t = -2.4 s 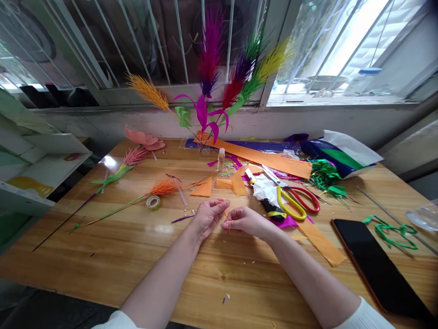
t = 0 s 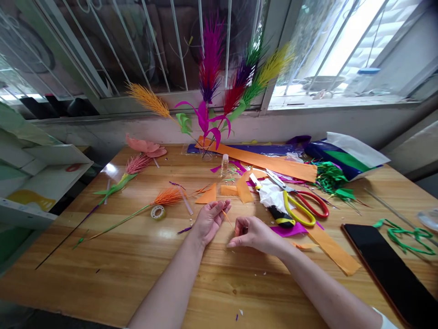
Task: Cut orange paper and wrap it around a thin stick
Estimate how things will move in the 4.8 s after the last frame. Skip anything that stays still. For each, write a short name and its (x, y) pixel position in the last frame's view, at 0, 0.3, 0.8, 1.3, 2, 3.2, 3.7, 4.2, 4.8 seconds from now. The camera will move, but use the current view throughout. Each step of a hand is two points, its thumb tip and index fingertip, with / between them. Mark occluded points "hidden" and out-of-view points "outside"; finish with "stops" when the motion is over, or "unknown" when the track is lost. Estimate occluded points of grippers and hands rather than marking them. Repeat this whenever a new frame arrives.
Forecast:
thin rolled orange paper spike: (228, 218) (232, 225) (239, 225) (231, 217) (228, 216) (218, 185) (212, 177) hidden hidden
left hand: (224, 204)/(222, 206) (228, 206)/(225, 208) (223, 203)/(224, 200) (232, 208)/(227, 211) (228, 208)/(228, 207) (219, 186)/(212, 184) (215, 169)/(214, 174) (223, 179)/(222, 180) (201, 186)/(203, 188)
right hand: (231, 243)/(238, 236) (234, 225)/(232, 230) (237, 228)/(242, 230) (236, 230)/(242, 232) (235, 232)/(241, 234) (236, 242)/(239, 241) (207, 317)/(196, 293) outside/(176, 324) (212, 198)/(215, 198)

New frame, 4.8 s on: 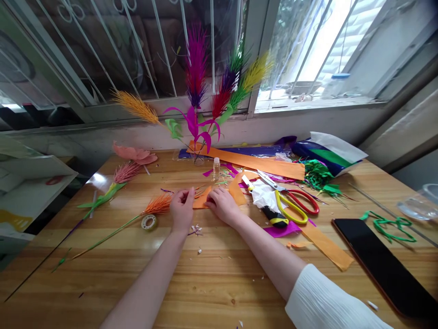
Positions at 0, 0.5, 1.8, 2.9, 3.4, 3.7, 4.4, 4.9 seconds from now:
triangular orange paper piece: hidden hidden (207, 200) (208, 195) (231, 216) (216, 228) (228, 233) (225, 232)
left hand: (193, 191)/(195, 193) (195, 204)/(196, 206) (195, 211)/(202, 206) (197, 213)/(205, 207) (196, 212)/(203, 205) (200, 214)/(209, 204) (222, 233)/(229, 231) (220, 229)/(221, 230)
right hand: (205, 203)/(208, 203) (208, 203)/(212, 203) (209, 204)/(212, 206) (212, 195)/(214, 197) (233, 223)/(234, 226) (220, 232)/(225, 231) (254, 192)/(254, 184) (258, 188)/(258, 180)

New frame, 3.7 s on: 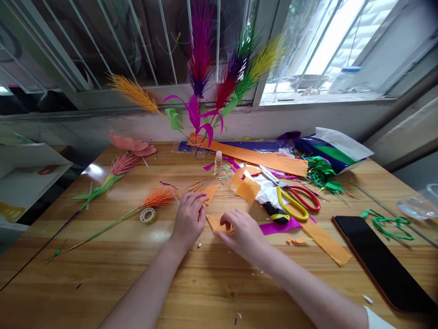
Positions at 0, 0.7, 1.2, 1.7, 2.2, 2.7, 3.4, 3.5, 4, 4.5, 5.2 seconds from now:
triangular orange paper piece: (218, 223) (230, 228) (227, 227) (229, 228) (217, 221) stops
crumpled white tissue: (268, 191) (268, 191) (268, 191) (284, 188) (270, 194) (268, 194) (268, 193) (266, 191) (287, 182) (272, 199) (254, 171)
small white tissue wad: hidden hidden hidden hidden hidden hidden hidden hidden (257, 188) (230, 219) (219, 215)
folded orange paper cutouts: (245, 186) (244, 184) (237, 184) stops
left hand: (201, 208)/(211, 199) (224, 227)/(230, 226) (222, 224)/(223, 224) (230, 217)/(226, 220) (263, 188)/(256, 188) (260, 195)/(258, 192) (272, 197)/(267, 207) (274, 195)/(268, 205) (256, 184)/(259, 190) (230, 207)/(237, 221) (220, 212)/(225, 217)
right hand: (222, 227)/(226, 226) (258, 188)/(258, 180) (262, 184)/(262, 175) (294, 188)/(292, 181) (274, 207)/(271, 194) (264, 202)/(259, 197) (265, 206)/(266, 208) (268, 202)/(268, 209) (287, 193)/(281, 195) (261, 201)/(261, 195) (225, 217)/(226, 212)

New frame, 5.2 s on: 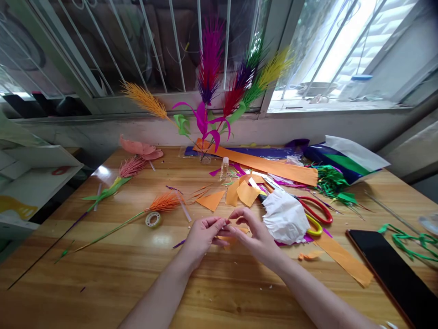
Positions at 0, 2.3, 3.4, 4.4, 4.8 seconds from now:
scissors with red and yellow handles: (308, 211) (272, 200) (237, 228) (235, 227) (233, 230)
small white tissue wad: (226, 223) (208, 213) (208, 208) stops
left hand: (227, 220)/(231, 225) (211, 206)/(211, 224) (200, 206)/(202, 225) (205, 214)/(207, 216) (202, 214)/(205, 219)
right hand: (232, 225)/(233, 221) (256, 223)/(264, 203) (239, 237)/(246, 231) (237, 241)/(244, 235) (233, 241)/(242, 237)

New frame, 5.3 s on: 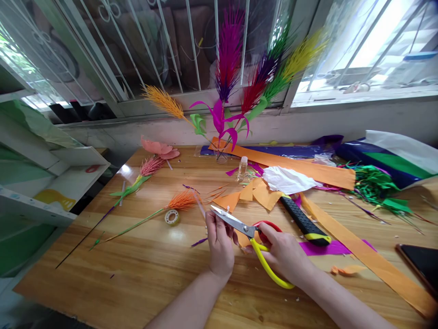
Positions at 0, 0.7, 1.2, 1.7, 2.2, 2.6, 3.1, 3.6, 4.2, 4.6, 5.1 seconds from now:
triangular orange paper piece: (244, 239) (244, 239) (244, 239) (244, 239) (244, 239) (244, 239) (244, 239) (260, 236) (251, 241) (251, 237) (250, 232)
scissors with red and yellow handles: (254, 234) (327, 191) (271, 221) (260, 231) (260, 231) (308, 197) (310, 197) (313, 204) stops
small white tissue wad: (227, 210) (228, 209) (230, 212) (230, 216) (231, 216) (233, 213) (237, 215) (242, 228) (248, 242) (246, 246) (244, 239)
left hand: (221, 215)/(223, 221) (227, 212)/(230, 223) (228, 211)/(230, 228) (225, 212)/(225, 233) (232, 215)/(229, 233) (233, 213)/(232, 222) (239, 216)/(239, 236) (251, 230)/(252, 253) (239, 243)/(245, 235) (240, 251)/(250, 242) (239, 245)/(250, 237)
right hand: (251, 244)/(262, 244) (321, 201)/(334, 207) (268, 233)/(278, 229) (262, 244)/(267, 234) (258, 240)/(270, 236) (305, 206)/(315, 205) (310, 202)/(316, 194) (259, 239)/(254, 237) (256, 242)/(251, 246) (254, 246)/(250, 250) (255, 240)/(250, 243)

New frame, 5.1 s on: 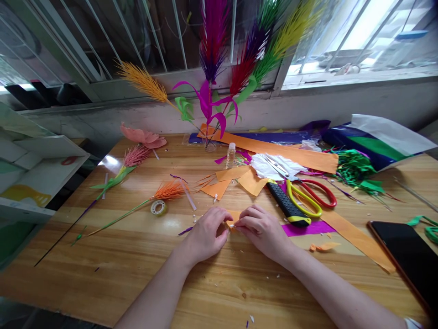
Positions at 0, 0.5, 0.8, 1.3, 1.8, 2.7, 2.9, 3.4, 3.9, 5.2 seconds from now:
left hand: (225, 230)/(235, 223) (230, 229)/(236, 230) (228, 229)/(236, 230) (228, 231)/(233, 228) (228, 230)/(232, 226) (229, 226)/(235, 226) (229, 226)/(235, 225) (228, 226)/(233, 222) (228, 224)/(232, 222) (234, 235)/(234, 212)
right hand: (241, 225)/(236, 228) (239, 226)/(235, 230) (241, 233)/(234, 227) (241, 230)/(236, 228) (239, 226)/(235, 228) (242, 224)/(240, 222) (240, 226)/(238, 224) (237, 222)/(235, 223) (237, 222)/(235, 221) (239, 219)/(237, 216)

